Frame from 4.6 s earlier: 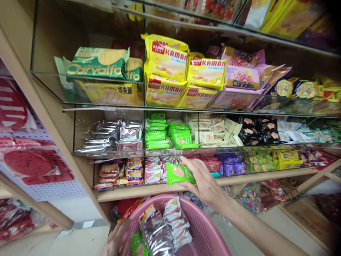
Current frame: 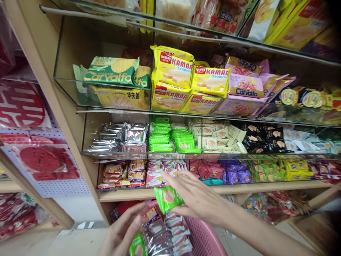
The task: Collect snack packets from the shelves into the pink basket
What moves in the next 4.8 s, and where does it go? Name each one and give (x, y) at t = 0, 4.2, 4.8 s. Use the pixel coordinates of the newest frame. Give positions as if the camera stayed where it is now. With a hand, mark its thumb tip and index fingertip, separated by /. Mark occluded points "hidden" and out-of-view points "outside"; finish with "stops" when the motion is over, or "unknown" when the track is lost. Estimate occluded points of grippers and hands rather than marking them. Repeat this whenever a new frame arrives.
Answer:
left hand: (142, 211)/(149, 202) (156, 180)/(158, 166) (184, 143)/(181, 137)
right hand: (171, 211)/(162, 171) (192, 152)/(192, 146) (190, 150)/(190, 146)

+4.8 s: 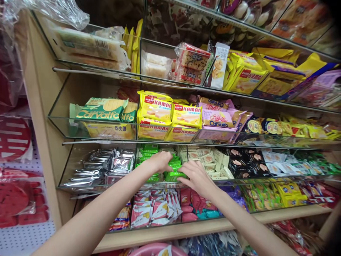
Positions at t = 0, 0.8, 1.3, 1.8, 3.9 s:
left hand: (172, 171)/(170, 164) (174, 174)/(171, 166) (173, 171)/(173, 163) (170, 169)/(172, 161) (151, 160)/(156, 151)

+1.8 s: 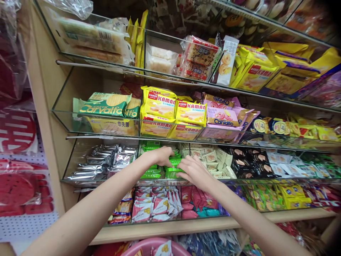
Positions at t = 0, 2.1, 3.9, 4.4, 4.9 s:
left hand: (172, 167)/(174, 158) (153, 157)/(158, 148) (154, 145)/(156, 144) (153, 185)/(160, 159) (151, 169)/(154, 164)

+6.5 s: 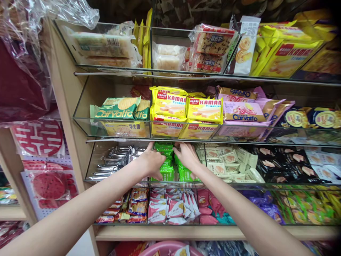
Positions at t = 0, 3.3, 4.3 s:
left hand: (162, 181)/(161, 164) (167, 151)/(165, 146) unknown
right hand: (175, 148)/(174, 146) (176, 149)/(176, 156) (174, 153)/(173, 158)

